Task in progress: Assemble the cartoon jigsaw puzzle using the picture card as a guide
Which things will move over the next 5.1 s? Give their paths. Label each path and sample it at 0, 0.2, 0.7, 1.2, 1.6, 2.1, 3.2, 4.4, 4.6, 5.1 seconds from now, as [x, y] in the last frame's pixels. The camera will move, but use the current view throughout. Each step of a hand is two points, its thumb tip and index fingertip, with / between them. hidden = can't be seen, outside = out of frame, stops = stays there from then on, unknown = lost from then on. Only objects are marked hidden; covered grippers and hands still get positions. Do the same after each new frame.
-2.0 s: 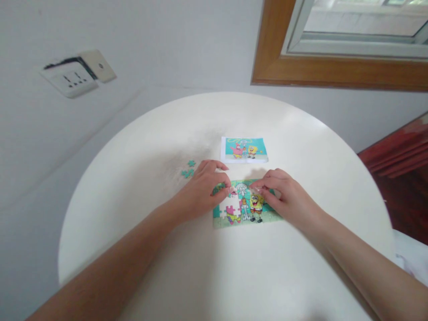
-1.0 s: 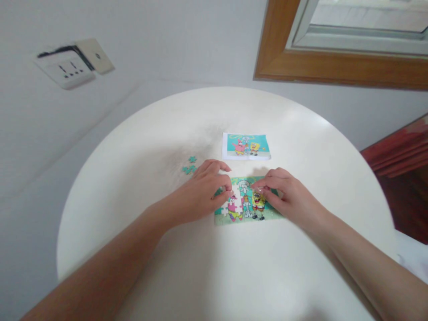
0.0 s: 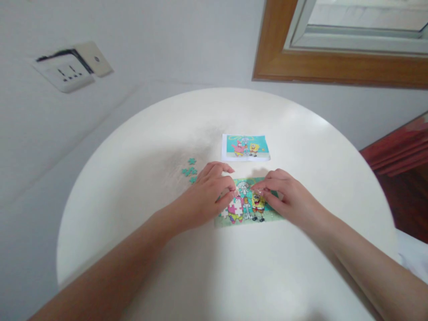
pink jigsaw piece: [236, 193] [235, 190] [242, 192] [247, 198] [247, 198] [245, 191] [233, 205] [237, 199] [238, 198] [239, 202]
left hand: [233, 192]/[232, 196] [231, 188]/[229, 192] [239, 192]/[238, 196] [246, 188]/[245, 190] [245, 190]/[244, 200] [243, 190]/[239, 198] [230, 193]/[227, 198] [237, 193]/[234, 195] [237, 194]/[234, 195] [235, 200]/[236, 194]
right hand: [262, 191]/[252, 193] [261, 192]/[252, 194] [253, 198]/[246, 197] [251, 203]/[252, 208] [245, 207]/[248, 212] [255, 195]/[255, 210] [247, 222]/[234, 221] [270, 198]/[254, 196] [263, 203]/[248, 200] [260, 209]/[242, 205]

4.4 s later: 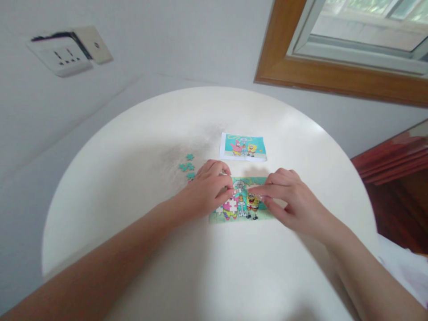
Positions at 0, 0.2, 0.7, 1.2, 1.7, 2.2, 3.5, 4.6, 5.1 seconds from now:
left hand: [233, 191]/[230, 193] [233, 192]/[230, 192] [230, 198]/[231, 191] [230, 198]/[230, 192] [228, 195]/[231, 191] [228, 194]/[231, 190] [224, 193]/[228, 192] [225, 193]/[227, 194] [184, 144]/[188, 144]
right hand: [265, 197]/[249, 194] [257, 202]/[243, 198] [254, 207]/[237, 203] [255, 203]/[244, 201] [254, 205]/[239, 200] [250, 206]/[234, 200] [247, 209]/[238, 205] [254, 203]/[243, 202] [257, 198]/[242, 194]

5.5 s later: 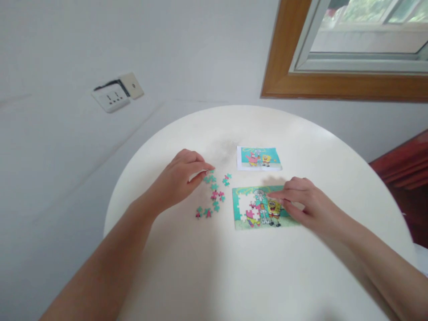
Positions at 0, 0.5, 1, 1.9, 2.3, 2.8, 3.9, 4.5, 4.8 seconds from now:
teal and pink jigsaw piece: [199, 212] [199, 212] [199, 212] [204, 213] [201, 218] [253, 196] [253, 196] [253, 197] [254, 199]
left hand: [208, 174]/[215, 172] [209, 185]/[214, 186] [208, 174]/[216, 173] [207, 171]/[216, 169] [208, 172]/[216, 170] [226, 189]/[235, 186] [237, 208]/[253, 209] stops
right hand: [285, 201]/[269, 199] [283, 203]/[267, 202] [240, 217]/[230, 212] [203, 220]/[203, 210] [200, 223]/[201, 220] [256, 194]/[252, 191] [256, 193]/[252, 192] [253, 194]/[251, 191] [263, 182]/[258, 185]

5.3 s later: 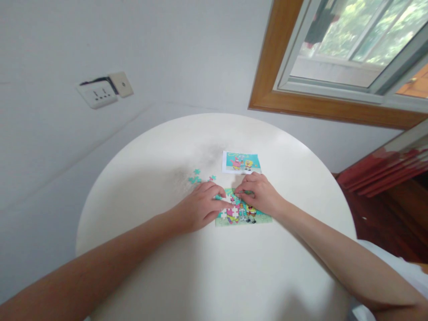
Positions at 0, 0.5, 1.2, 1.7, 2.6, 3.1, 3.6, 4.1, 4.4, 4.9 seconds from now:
left hand: [219, 209]/[233, 208] [219, 208]/[233, 208] [220, 209]/[233, 209] [220, 206]/[232, 201] [219, 206]/[232, 201] [220, 204]/[232, 201] [220, 209]/[233, 207] [216, 201]/[229, 198] [197, 176]/[204, 172] [194, 176]/[201, 173]
right hand: [238, 195]/[235, 194] [235, 202]/[233, 195] [242, 196]/[233, 194] [246, 197]/[236, 195] [245, 198]/[232, 198] [247, 200]/[236, 203] [248, 202]/[239, 207] [248, 203]/[238, 209] [250, 198]/[239, 202] [227, 181]/[218, 175]

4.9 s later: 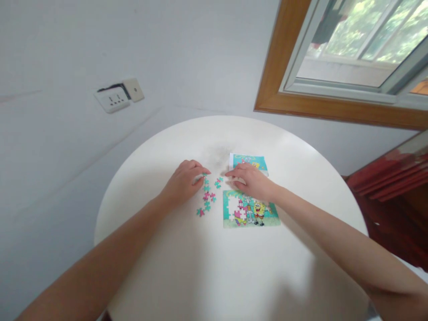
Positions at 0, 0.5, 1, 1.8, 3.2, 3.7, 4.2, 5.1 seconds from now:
teal jigsaw piece with pink tip: [220, 180] [221, 180] [224, 180] [225, 179] [251, 197] [240, 204] stops
left hand: [203, 178]/[209, 175] [206, 182]/[214, 178] [208, 184]/[218, 181] [211, 184]/[219, 181] [231, 203]/[231, 206] [232, 205]/[232, 208] [235, 204]/[235, 207] [234, 201]/[231, 205]
right hand: [235, 183]/[226, 177] [226, 179]/[221, 180] [229, 181]/[228, 180] [230, 181]/[228, 181] [255, 199]/[249, 199] [247, 206]/[239, 208] [240, 213]/[239, 216] [241, 211]/[239, 212]

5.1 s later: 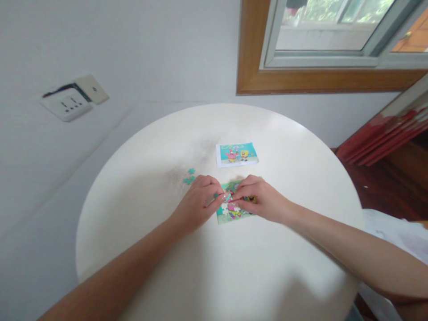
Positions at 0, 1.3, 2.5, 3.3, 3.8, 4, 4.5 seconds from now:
teal jigsaw piece with pink tip: [227, 197] [228, 193] [229, 194] [222, 200] [222, 200] [223, 200] [211, 185]
left hand: [224, 195]/[222, 200] [222, 189]/[222, 192] [224, 193]/[227, 196] [220, 200]/[219, 203] [219, 199]/[219, 202] [219, 200]/[219, 203] [206, 184]/[205, 185]
right hand: [233, 204]/[231, 206] [236, 198]/[233, 202] [236, 194]/[236, 200] [238, 192]/[235, 195] [238, 192]/[235, 194] [238, 192]/[235, 195] [241, 187]/[237, 190]

